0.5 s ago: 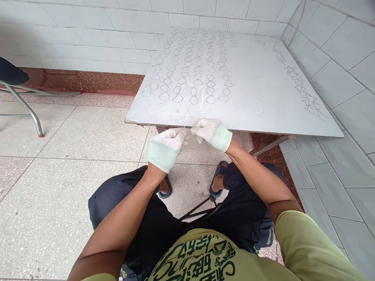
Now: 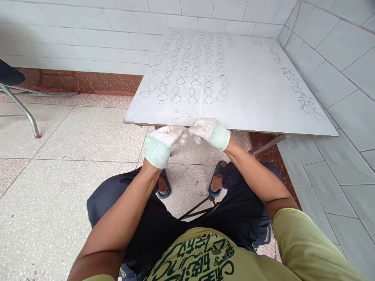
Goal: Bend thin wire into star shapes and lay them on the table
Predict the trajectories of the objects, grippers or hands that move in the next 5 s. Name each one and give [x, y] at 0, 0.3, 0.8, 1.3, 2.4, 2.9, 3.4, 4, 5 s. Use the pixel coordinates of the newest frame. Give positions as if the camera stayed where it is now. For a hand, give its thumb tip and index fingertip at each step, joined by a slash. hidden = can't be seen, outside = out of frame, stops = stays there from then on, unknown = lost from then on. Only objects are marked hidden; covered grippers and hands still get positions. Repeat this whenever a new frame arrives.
thin metal wire: [186, 128] [191, 121] [191, 126] [191, 129] [188, 130] [187, 119] [187, 119] [187, 130] [189, 129]
left hand: [186, 129]/[183, 133] [183, 127]/[179, 133] [186, 128]/[183, 133] [195, 134]/[190, 139] [189, 133]/[192, 138] [184, 130]/[186, 131] [185, 128]/[186, 132] [184, 132]/[183, 143] [187, 135]/[190, 126]
right hand: [186, 131]/[193, 137] [194, 118]/[195, 123] [190, 121]/[193, 127] [188, 123]/[192, 130] [189, 129]/[192, 136] [195, 122]/[198, 131] [194, 124]/[198, 132] [186, 130]/[194, 134] [186, 130]/[193, 136]

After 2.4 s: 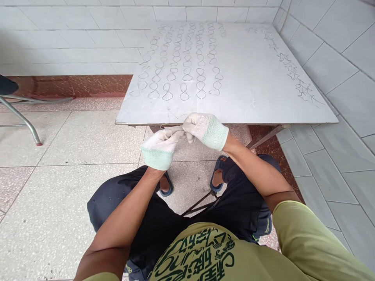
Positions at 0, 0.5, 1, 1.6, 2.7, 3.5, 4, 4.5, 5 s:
thin metal wire: [180, 127] [179, 116] [179, 116] [181, 127] [182, 126] [179, 125] stops
left hand: [182, 131]/[186, 136] [176, 128]/[179, 128] [178, 126]/[179, 129] [178, 130]/[178, 141] [181, 132]/[184, 123] [175, 127]/[184, 131] [165, 122]/[174, 124] [180, 125]/[178, 130] [178, 127]/[177, 133]
right hand: [181, 127]/[185, 133] [188, 119]/[191, 128] [187, 121]/[191, 129] [179, 128]/[187, 131] [179, 127]/[187, 133] [179, 127]/[184, 133] [182, 123]/[187, 127] [181, 121]/[188, 128] [181, 119]/[186, 125]

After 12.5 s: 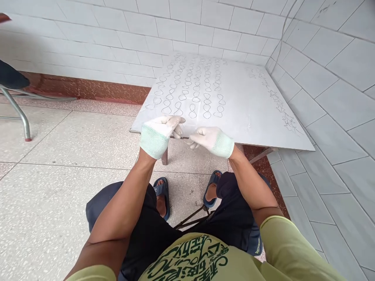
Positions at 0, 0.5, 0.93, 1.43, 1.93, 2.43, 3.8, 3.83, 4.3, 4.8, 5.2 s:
thin metal wire: [187, 139] [197, 142] [196, 132] [190, 128] [194, 130] [193, 136] [188, 147] [188, 147] [190, 141] stops
right hand: [184, 137]/[191, 145] [192, 132]/[195, 140] [192, 127]/[198, 139] [195, 129]/[196, 136] [198, 127]/[199, 135] [192, 134]/[194, 141] [192, 131]/[196, 139] [192, 132]/[196, 139] [191, 134]/[195, 140] [189, 135]/[193, 141] [189, 136]/[191, 142]

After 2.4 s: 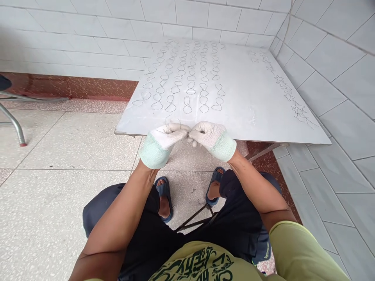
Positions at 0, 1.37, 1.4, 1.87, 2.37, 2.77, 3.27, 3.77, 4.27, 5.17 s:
thin metal wire: [187, 134] [183, 148] [183, 148] [184, 141] [184, 140] [183, 139] [183, 139] [180, 141] [181, 141] [183, 145]
left hand: [188, 133]/[187, 134] [183, 137]/[185, 133] stops
right hand: [186, 132]/[189, 140] [186, 129]/[192, 138] [186, 129]/[191, 138] [186, 132]/[189, 140] [183, 133]/[187, 141] [183, 135]/[186, 142] [181, 139]/[185, 146] [176, 141]/[182, 154] [178, 144]/[180, 153] [187, 148]/[189, 158]

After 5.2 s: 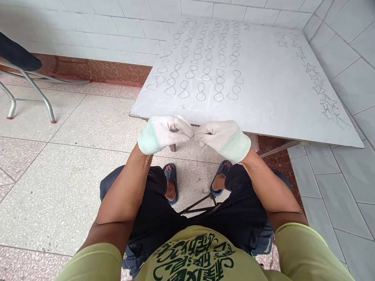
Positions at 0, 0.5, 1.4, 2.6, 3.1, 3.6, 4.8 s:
thin metal wire: [194, 133] [196, 125] [195, 124] [196, 125] [197, 125] [194, 124] [192, 115]
left hand: [188, 139]/[187, 138] [193, 123]/[191, 128] [193, 117]/[191, 124] [192, 122]/[192, 130] [194, 124]/[191, 133] [191, 119]/[190, 129] [194, 122]/[188, 130]
right hand: [198, 136]/[199, 146] [193, 125]/[197, 139] [197, 120]/[199, 128] [200, 120]/[196, 129] [199, 121]/[194, 125] [194, 120]/[193, 121] [193, 121]/[188, 124]

